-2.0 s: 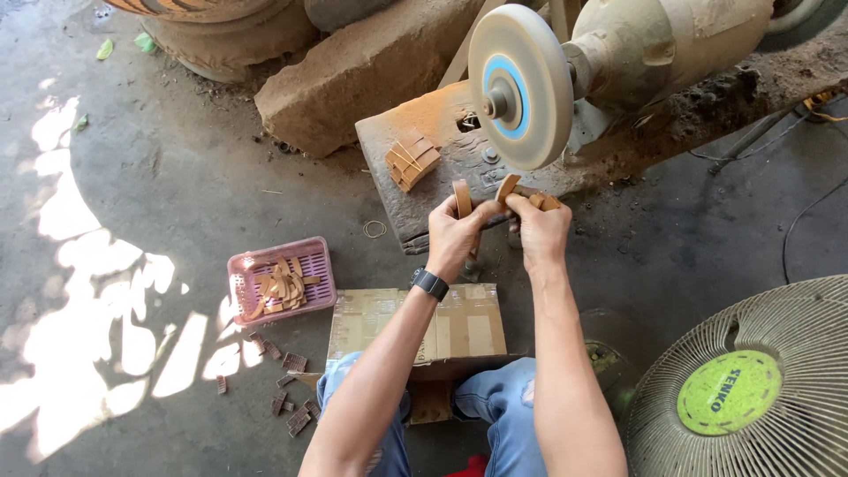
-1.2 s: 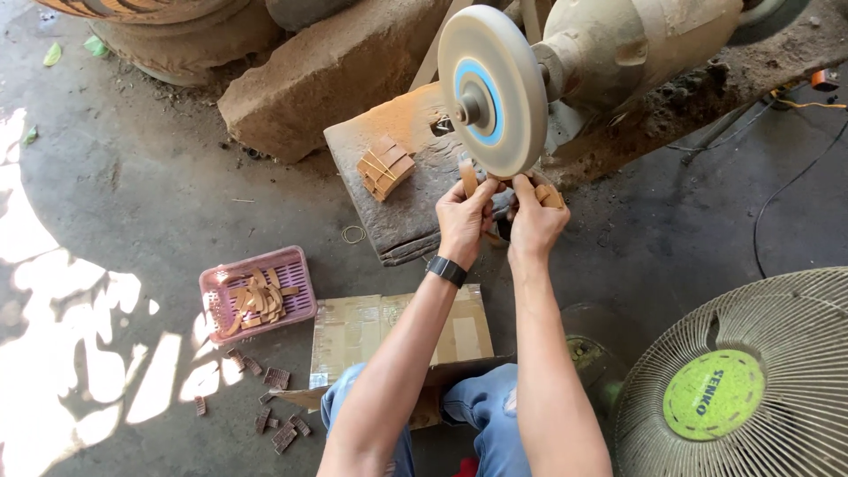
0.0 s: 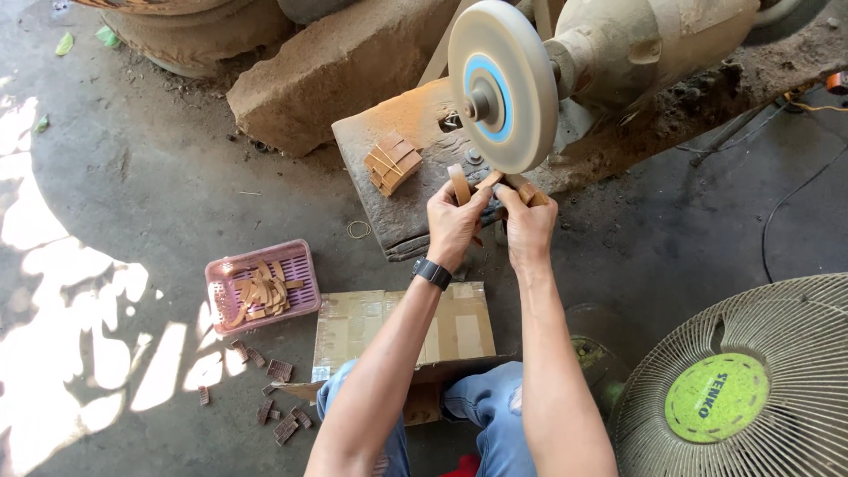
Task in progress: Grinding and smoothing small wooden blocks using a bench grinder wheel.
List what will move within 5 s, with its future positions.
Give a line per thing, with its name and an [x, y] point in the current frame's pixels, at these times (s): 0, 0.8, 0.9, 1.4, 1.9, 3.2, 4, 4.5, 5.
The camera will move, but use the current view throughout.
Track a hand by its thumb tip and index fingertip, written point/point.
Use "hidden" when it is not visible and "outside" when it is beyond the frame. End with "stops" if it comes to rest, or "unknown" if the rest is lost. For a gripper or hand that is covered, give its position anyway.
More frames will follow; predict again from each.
small curved wooden block: [460, 184] [474, 184] [468, 186] [469, 191] [474, 198] [492, 183] [492, 184] [495, 184] [500, 185]
left hand: [488, 186]/[483, 191] [502, 186]/[498, 189] [496, 192]/[489, 195] [497, 195]/[493, 198] [482, 211]/[486, 219] [489, 200]/[488, 195] [488, 200]/[488, 195] stops
right hand: [500, 186]/[497, 174] [513, 185]/[513, 168] [510, 189]/[508, 176] [510, 195]/[508, 181] [509, 200]/[510, 201] [499, 188]/[500, 179] [499, 189]/[500, 182] stops

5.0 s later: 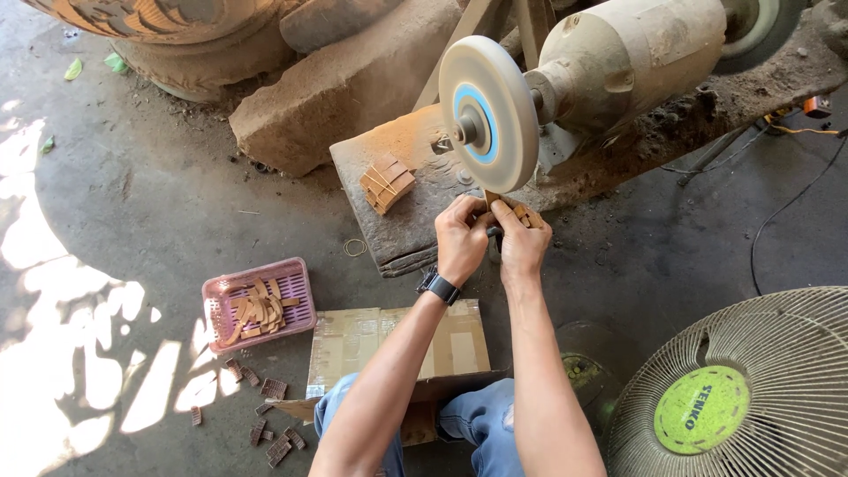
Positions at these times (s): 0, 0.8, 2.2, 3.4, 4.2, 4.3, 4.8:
left hand: [487, 215]/[487, 210] [491, 215]/[491, 209] [472, 222]/[468, 218] [477, 207]/[470, 206] [487, 199]/[483, 204] [484, 199]/[479, 204] [494, 201]/[486, 205]

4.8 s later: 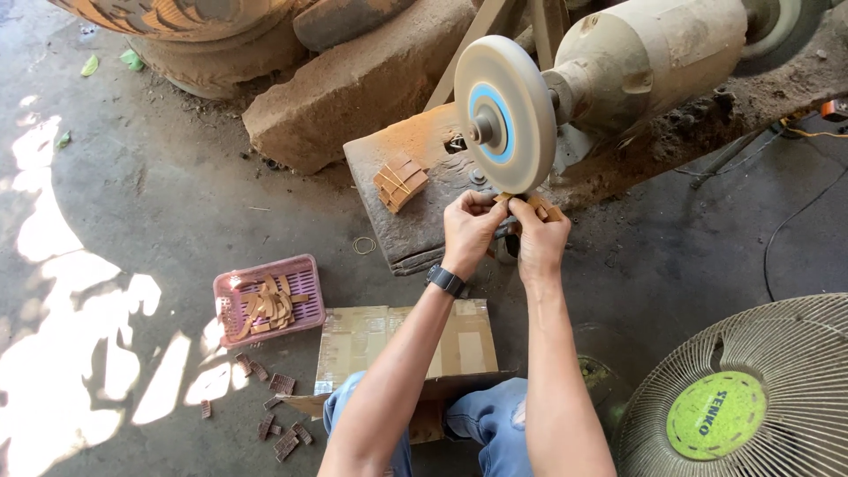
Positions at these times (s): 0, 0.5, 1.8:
bunch of small wooden blocks: [545, 209] [517, 216] [529, 210]
left hand: [505, 201]/[496, 205] [484, 215]/[476, 197] [488, 202]/[482, 204]
right hand: [512, 200]/[510, 191] [493, 214]/[494, 214] [502, 203]/[501, 197]

